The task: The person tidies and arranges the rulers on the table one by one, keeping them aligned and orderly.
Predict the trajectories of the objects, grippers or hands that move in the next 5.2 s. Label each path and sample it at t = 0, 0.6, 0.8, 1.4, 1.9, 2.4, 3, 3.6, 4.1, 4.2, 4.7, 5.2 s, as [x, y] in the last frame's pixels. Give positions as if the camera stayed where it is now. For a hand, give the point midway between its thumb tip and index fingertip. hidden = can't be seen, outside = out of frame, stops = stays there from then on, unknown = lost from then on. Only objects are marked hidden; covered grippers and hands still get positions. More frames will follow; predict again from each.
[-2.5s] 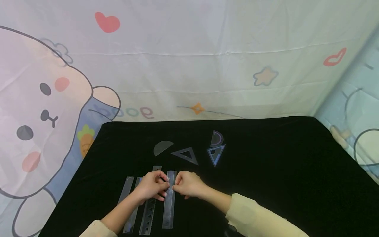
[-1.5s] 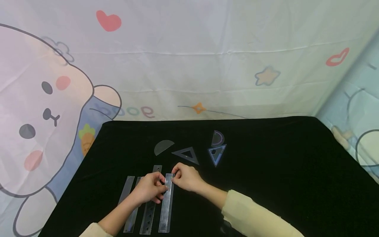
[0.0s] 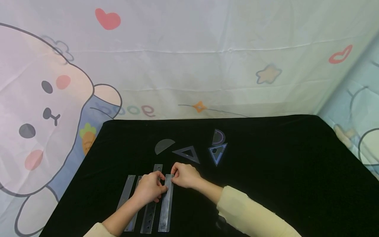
left hand: [167, 181] [167, 181] [167, 180] [167, 179] [168, 171] [171, 160] [173, 146] stops
right hand: [173, 173] [172, 174] [172, 174] [172, 173] [174, 170] [179, 160] [189, 148] [193, 144] stops

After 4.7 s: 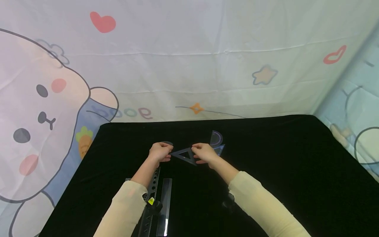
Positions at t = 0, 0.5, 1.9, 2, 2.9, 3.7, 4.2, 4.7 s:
clear gray set square: [185, 156] [185, 156] [184, 156] [184, 156] [185, 161] [189, 169] [190, 174] [191, 180]
left hand: [171, 145] [172, 145] [174, 150] [174, 151] [176, 157] [179, 165] [181, 169] [185, 173]
right hand: [191, 145] [190, 146] [189, 145] [189, 145] [188, 149] [190, 160] [191, 164] [192, 170]

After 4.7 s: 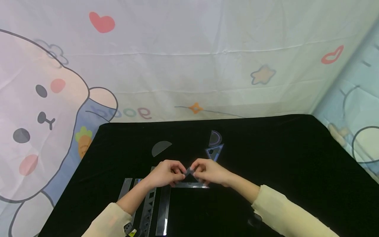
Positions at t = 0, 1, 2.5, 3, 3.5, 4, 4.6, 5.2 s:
clear gray set square: [190, 180] [194, 199] [194, 217] [193, 221] stops
left hand: [184, 172] [188, 190] [187, 206] stops
right hand: [191, 169] [195, 186] [195, 202] [195, 205] stops

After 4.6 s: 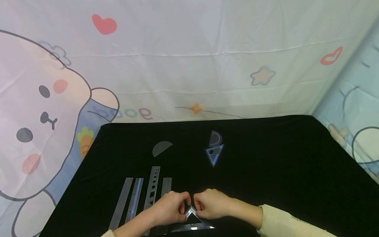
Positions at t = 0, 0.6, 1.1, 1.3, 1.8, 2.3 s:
left hand: [187, 207] [187, 206] [187, 194] [187, 186] [188, 169] [190, 160]
right hand: [197, 206] [197, 206] [195, 196] [195, 188] [201, 171] [211, 158]

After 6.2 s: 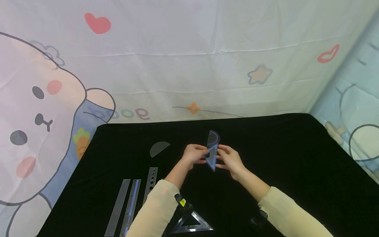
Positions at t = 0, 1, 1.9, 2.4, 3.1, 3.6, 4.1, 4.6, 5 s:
blue-edged set square: [212, 157] [213, 157] [213, 165] [215, 164] [216, 169] [218, 179] [221, 188] [227, 197] [230, 204]
left hand: [205, 148] [208, 150] [211, 157] [210, 156] [207, 163] [210, 171] [213, 179] [218, 187] [221, 192]
right hand: [216, 146] [220, 146] [216, 154] [218, 156] [217, 162] [218, 169] [221, 177] [225, 186] [228, 192]

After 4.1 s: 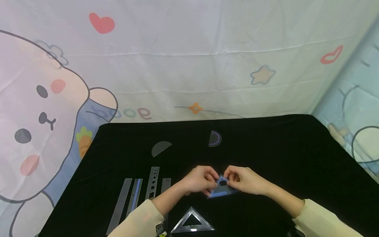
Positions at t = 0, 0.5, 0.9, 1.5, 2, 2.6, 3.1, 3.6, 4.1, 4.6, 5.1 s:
blue-edged set square: [223, 188] [228, 197] [231, 205] [234, 210] [235, 214] stops
left hand: [215, 179] [219, 187] [222, 192] [226, 197] [226, 201] [227, 203] [227, 203] [227, 203] [227, 204] [224, 202] [217, 187]
right hand: [223, 177] [227, 186] [230, 192] [233, 198] [234, 202] [235, 203] [235, 205] [236, 204] [236, 204] [234, 199] [231, 186]

